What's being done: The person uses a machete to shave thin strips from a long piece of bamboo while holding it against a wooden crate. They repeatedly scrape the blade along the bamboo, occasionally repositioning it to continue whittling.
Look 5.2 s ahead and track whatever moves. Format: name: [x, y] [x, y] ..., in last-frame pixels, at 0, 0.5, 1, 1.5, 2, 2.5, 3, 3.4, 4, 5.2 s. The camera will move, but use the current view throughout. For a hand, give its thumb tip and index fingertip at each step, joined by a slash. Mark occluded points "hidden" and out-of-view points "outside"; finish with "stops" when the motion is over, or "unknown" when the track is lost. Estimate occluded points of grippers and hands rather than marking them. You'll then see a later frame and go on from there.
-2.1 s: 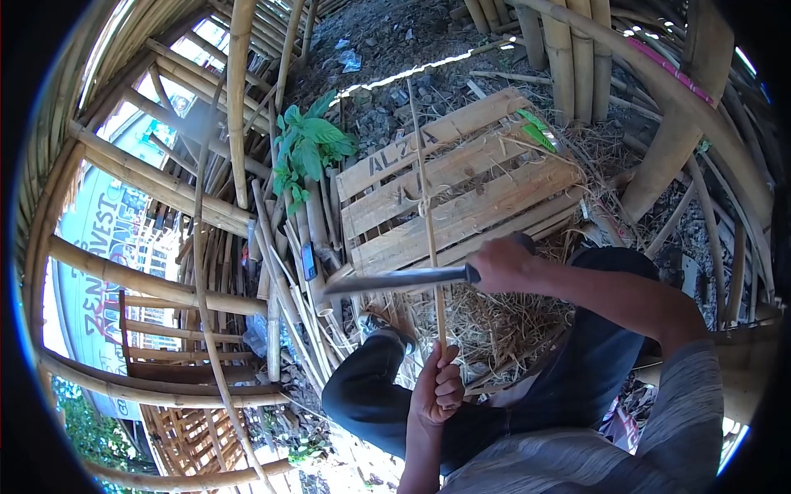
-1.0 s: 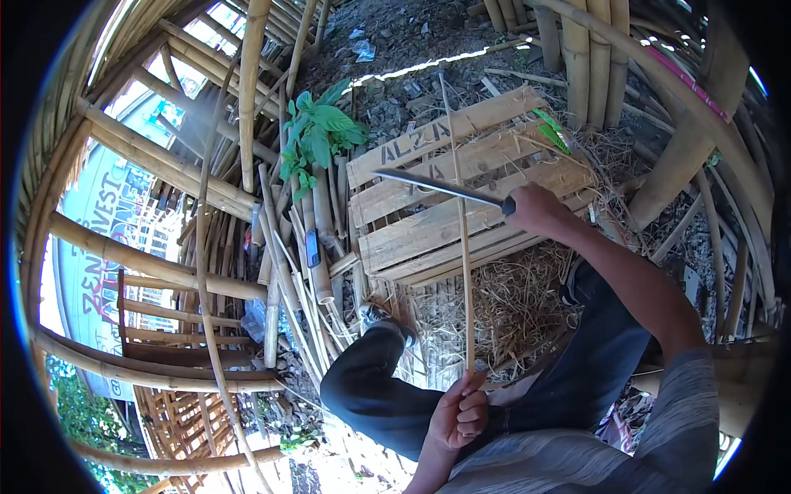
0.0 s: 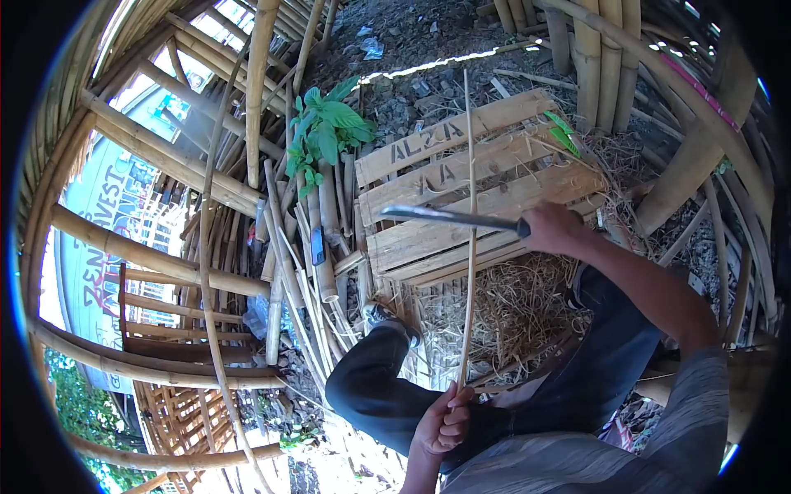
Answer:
machete with black handle: [480, 221] [460, 244] [463, 231] [462, 226] [460, 231] [461, 233] [453, 257] [456, 232] [455, 241] [467, 220]
left hand: [454, 385]/[450, 406] [450, 369]/[448, 392] [450, 385]/[452, 407] [454, 387]/[452, 411] [457, 395]/[456, 419] [459, 389]/[459, 413] [462, 382]/[464, 404] [465, 386]/[467, 408] [459, 396]/[459, 420] [457, 399]/[459, 421]
right hand: [527, 237]/[532, 228] [511, 256]/[511, 246] [513, 249]/[516, 241] [513, 237]/[514, 229] [509, 244]/[509, 234] [510, 246]/[512, 238] [503, 266]/[505, 258] [505, 252]/[506, 244] [511, 251]/[513, 244] [515, 231]/[516, 222]

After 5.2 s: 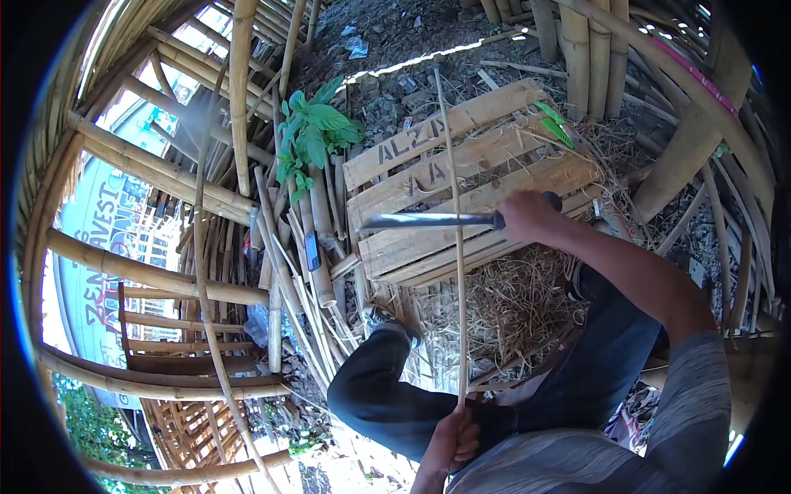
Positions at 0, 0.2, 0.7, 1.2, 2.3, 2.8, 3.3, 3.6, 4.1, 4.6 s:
machete with black handle: [459, 220] [453, 235] [452, 250] [443, 263] [509, 150] [555, 120] [503, 145] [489, 155] [427, 155] [440, 158]
long thin bamboo strip: [460, 253] [459, 250] [455, 252] [455, 253] [469, 278] [473, 248] [470, 233] [465, 224] [466, 217] [464, 216]
left hand: [458, 403]/[460, 425] [464, 395]/[466, 416] [457, 397]/[460, 419] [457, 394]/[462, 415] [452, 447]/[455, 465] [471, 397]/[480, 411] [472, 338]/[476, 340] [464, 284]/[466, 285] [456, 276]/[460, 276] [458, 273]/[474, 277]
right hand: [509, 228]/[509, 219] [505, 247]/[503, 237] [503, 259]/[504, 250] [501, 267]/[501, 258] [535, 170]/[540, 170] [563, 160]/[574, 167] [534, 182]/[547, 184] [527, 192]/[539, 187] [444, 200]/[464, 205] [468, 197]/[487, 200]

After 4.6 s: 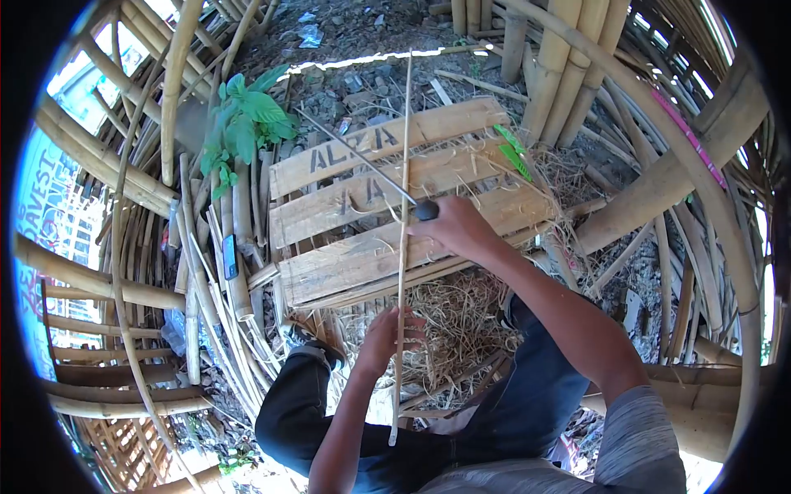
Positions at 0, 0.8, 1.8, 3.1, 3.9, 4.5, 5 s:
machete with black handle: [386, 179] [401, 188] [401, 188] [387, 290] [388, 275] [418, 241] [390, 299]
left hand: [392, 308]/[409, 311] [412, 317]/[416, 314] [421, 330]/[426, 324] [406, 322]/[408, 337] [397, 322]/[402, 343] [399, 331]/[408, 348] [392, 325]/[392, 351]
right hand: [414, 229]/[434, 234] [433, 237]/[449, 233] [422, 240]/[429, 242] [443, 308]/[452, 292] [443, 300]/[452, 280] [471, 258]/[477, 246] [450, 303]/[452, 290]

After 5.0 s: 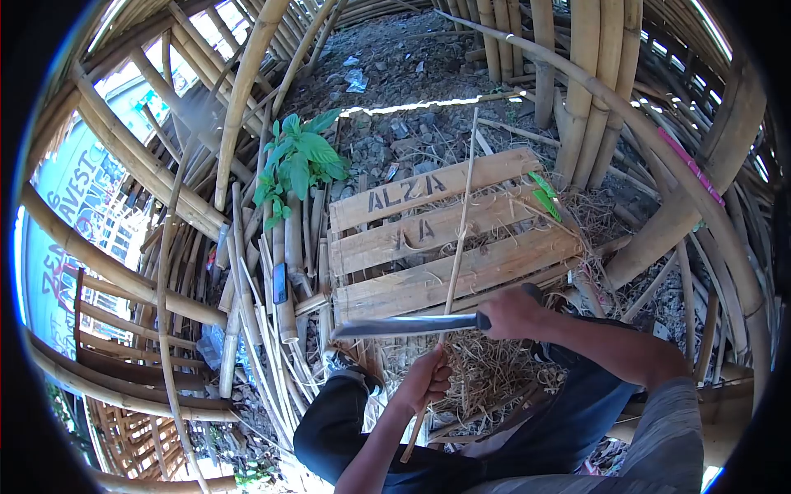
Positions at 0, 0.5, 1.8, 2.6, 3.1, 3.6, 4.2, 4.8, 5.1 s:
machete with black handle: [438, 324] [442, 292] [476, 246] [437, 297] [433, 308] [452, 278] [454, 278] [448, 294] [482, 241]
left hand: [439, 344]/[437, 367] [446, 341]/[443, 358] [431, 356]/[426, 376] [430, 353]/[427, 374] [433, 360]/[431, 380] [438, 367]/[435, 388] [431, 361]/[428, 383] [434, 359]/[429, 382] [438, 348]/[433, 370]
right hand: [490, 328]/[492, 317] [498, 294]/[500, 284] [513, 273]/[518, 266] [492, 304]/[493, 293] [492, 312]/[493, 303] [502, 288]/[506, 280] [503, 283]/[503, 276] [497, 310]/[498, 297] [523, 267]/[528, 259]

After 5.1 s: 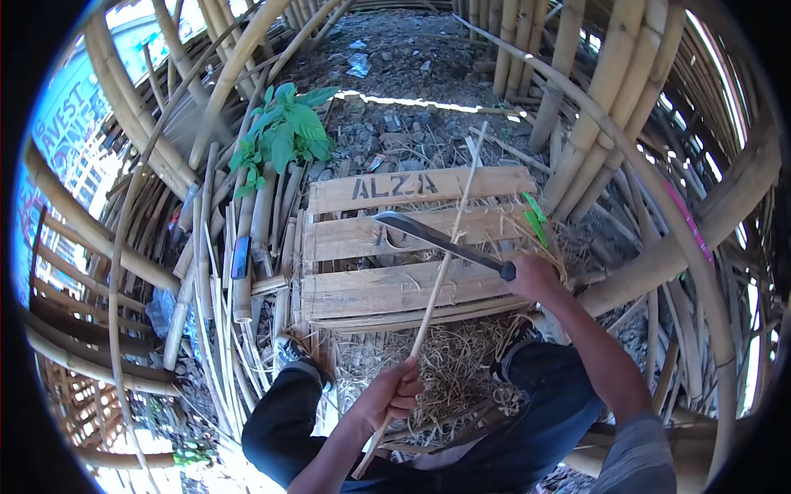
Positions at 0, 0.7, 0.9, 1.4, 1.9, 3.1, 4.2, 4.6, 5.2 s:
machete with black handle: [467, 252] [444, 260] [424, 303] [452, 247] [418, 307] [476, 234] [447, 253] [454, 247] [420, 287]
long thin bamboo strip: [435, 294] [407, 315] [403, 319] [413, 326] [411, 319] [435, 317] [435, 306] [439, 305] [433, 307]
left hand: [411, 358]/[403, 381] [405, 359]/[402, 383] [403, 368]/[400, 391] [409, 378]/[400, 397] [403, 378]/[402, 397] [413, 381]/[412, 396] [405, 381]/[396, 406] [416, 379]/[412, 402] [406, 376]/[400, 399]
right hand: [505, 286]/[511, 279] [492, 280]/[497, 271] [466, 322]/[470, 309] [495, 273]/[498, 260] [465, 321]/[469, 309] [510, 266]/[516, 261] [490, 289]/[499, 280] [496, 274]/[499, 264] [479, 305]/[480, 295]

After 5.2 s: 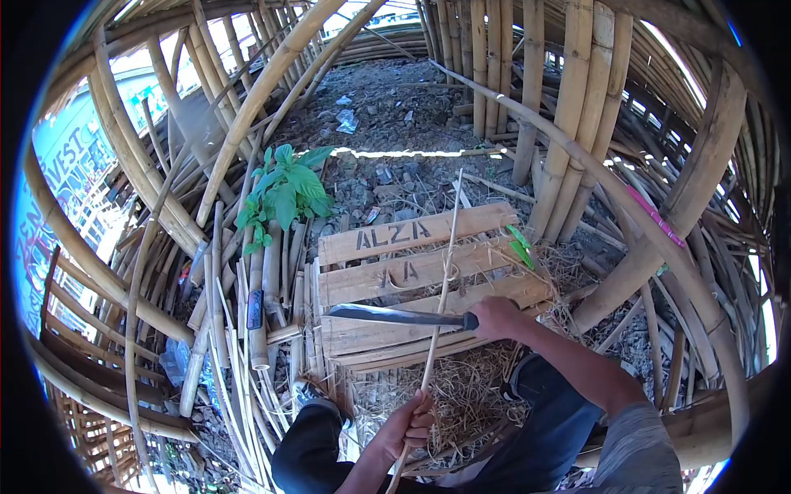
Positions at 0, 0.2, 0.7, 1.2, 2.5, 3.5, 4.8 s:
machete with black handle: [424, 319] [458, 280] [431, 309] [450, 277] [441, 295] [480, 274] [443, 331]
left hand: [419, 393]/[416, 413] [424, 394]/[421, 412] [415, 392]/[412, 414] [416, 395]/[412, 412] [414, 396]/[417, 410] [419, 401]/[423, 415] [420, 375]/[418, 396]
right hand: [477, 327]/[477, 319] [499, 297]/[501, 289] [480, 327]/[481, 319] [489, 294]/[491, 286] [481, 317]/[484, 311] [515, 301]/[519, 295] [493, 338]/[493, 329]

